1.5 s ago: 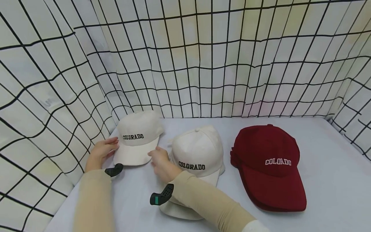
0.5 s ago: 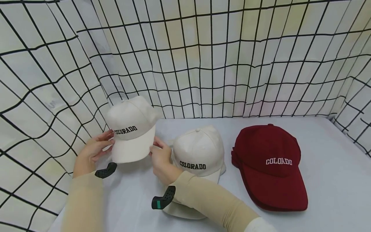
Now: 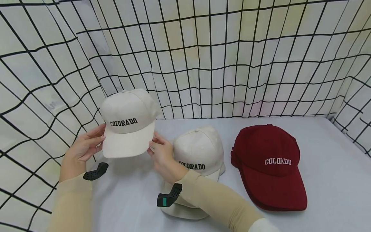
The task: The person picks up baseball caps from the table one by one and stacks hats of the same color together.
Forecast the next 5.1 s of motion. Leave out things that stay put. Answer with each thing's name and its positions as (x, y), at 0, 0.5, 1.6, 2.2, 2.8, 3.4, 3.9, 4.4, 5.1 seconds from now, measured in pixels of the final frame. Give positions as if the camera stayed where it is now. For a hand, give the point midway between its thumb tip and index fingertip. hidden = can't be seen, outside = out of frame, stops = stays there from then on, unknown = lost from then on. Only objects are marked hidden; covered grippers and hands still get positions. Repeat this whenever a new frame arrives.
white Colorado baseball cap: (129, 123) (131, 117) (159, 109) (176, 112) (192, 118) (201, 124) (202, 127) (201, 130) (198, 138)
left hand: (100, 131) (103, 126) (127, 119) (144, 121) (159, 124) (166, 129) (167, 131) (166, 133) (162, 140)
right hand: (145, 136) (148, 131) (178, 124) (196, 126) (212, 134) (219, 139) (219, 144) (218, 148) (214, 156)

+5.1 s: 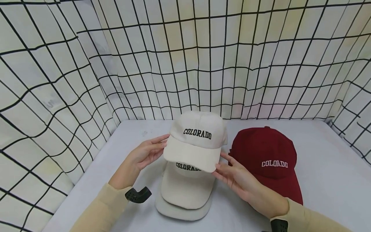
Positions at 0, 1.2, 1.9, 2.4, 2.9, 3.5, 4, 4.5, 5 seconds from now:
white Colorado baseball cap: (196, 139) (193, 156) (191, 158) (190, 164) (189, 166) stops
left hand: (160, 140) (162, 148) (161, 154) (161, 159) (162, 163) (162, 161) (161, 162) (160, 164) (159, 165)
right hand: (212, 158) (204, 176) (205, 173) (204, 176) stops

